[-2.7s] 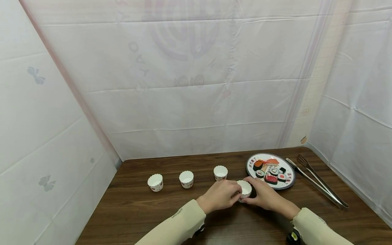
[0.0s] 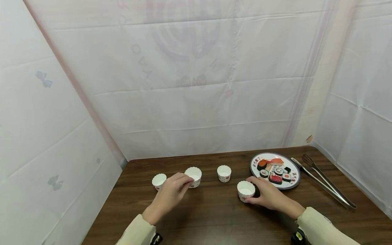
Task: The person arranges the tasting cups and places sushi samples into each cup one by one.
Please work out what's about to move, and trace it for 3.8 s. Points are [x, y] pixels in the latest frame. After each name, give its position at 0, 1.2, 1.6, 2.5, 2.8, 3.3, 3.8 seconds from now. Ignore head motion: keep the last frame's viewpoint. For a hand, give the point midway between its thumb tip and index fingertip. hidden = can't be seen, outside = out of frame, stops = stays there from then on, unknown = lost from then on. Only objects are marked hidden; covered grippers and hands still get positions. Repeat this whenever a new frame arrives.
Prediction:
white paper tasting cup: [194, 177] [158, 198] [155, 207] [150, 215] stops
left hand: [187, 184] [151, 205] [146, 216] [141, 226] [143, 224] [146, 208] [167, 196]

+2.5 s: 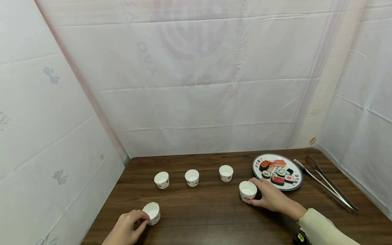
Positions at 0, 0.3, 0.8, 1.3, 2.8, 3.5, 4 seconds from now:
left hand: [143, 223] [144, 222] [148, 206] [169, 194] [238, 189] [245, 192] [243, 196]

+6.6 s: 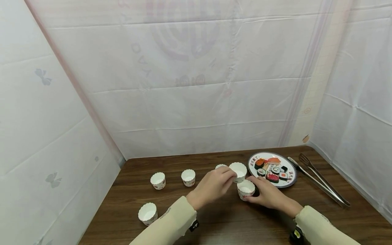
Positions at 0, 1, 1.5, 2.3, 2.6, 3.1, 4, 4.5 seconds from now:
white paper tasting cup: [238, 172] [204, 177] [196, 186] [186, 202] [185, 206] [183, 212] stops
left hand: [231, 179] [197, 183] [187, 193] [177, 209] [176, 213] [174, 219] [177, 214] [192, 197]

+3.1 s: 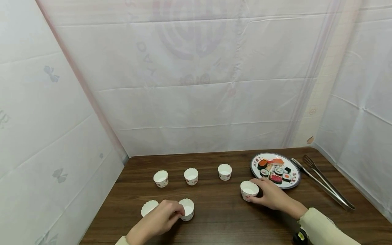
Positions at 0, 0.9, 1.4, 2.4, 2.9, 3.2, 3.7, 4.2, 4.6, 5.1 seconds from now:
left hand: [177, 217] [180, 212] [195, 196] [230, 188] [238, 189] [241, 189] [242, 190] stops

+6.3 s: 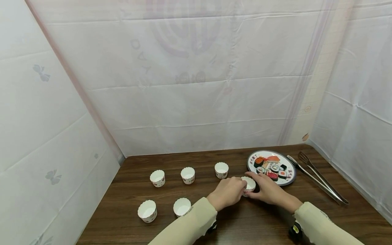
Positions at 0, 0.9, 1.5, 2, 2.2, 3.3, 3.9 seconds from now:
white paper tasting cup: [248, 184] [243, 170] [232, 167] [224, 170] [222, 173] [225, 199] [227, 203]
left hand: [239, 190] [236, 175] [225, 172] [218, 177] [216, 181] [217, 206] [220, 212]

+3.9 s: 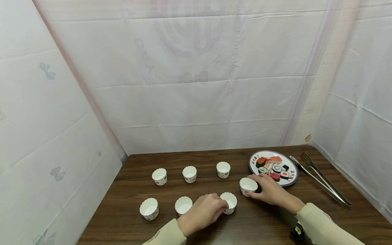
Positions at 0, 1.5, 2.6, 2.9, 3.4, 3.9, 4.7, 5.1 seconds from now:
left hand: [221, 211] [222, 209] [186, 179] [178, 178] [166, 179] [152, 192] [150, 203] [149, 204]
right hand: [242, 186] [240, 183] [239, 182] [238, 182] [239, 182] [238, 179] [255, 169] [270, 166]

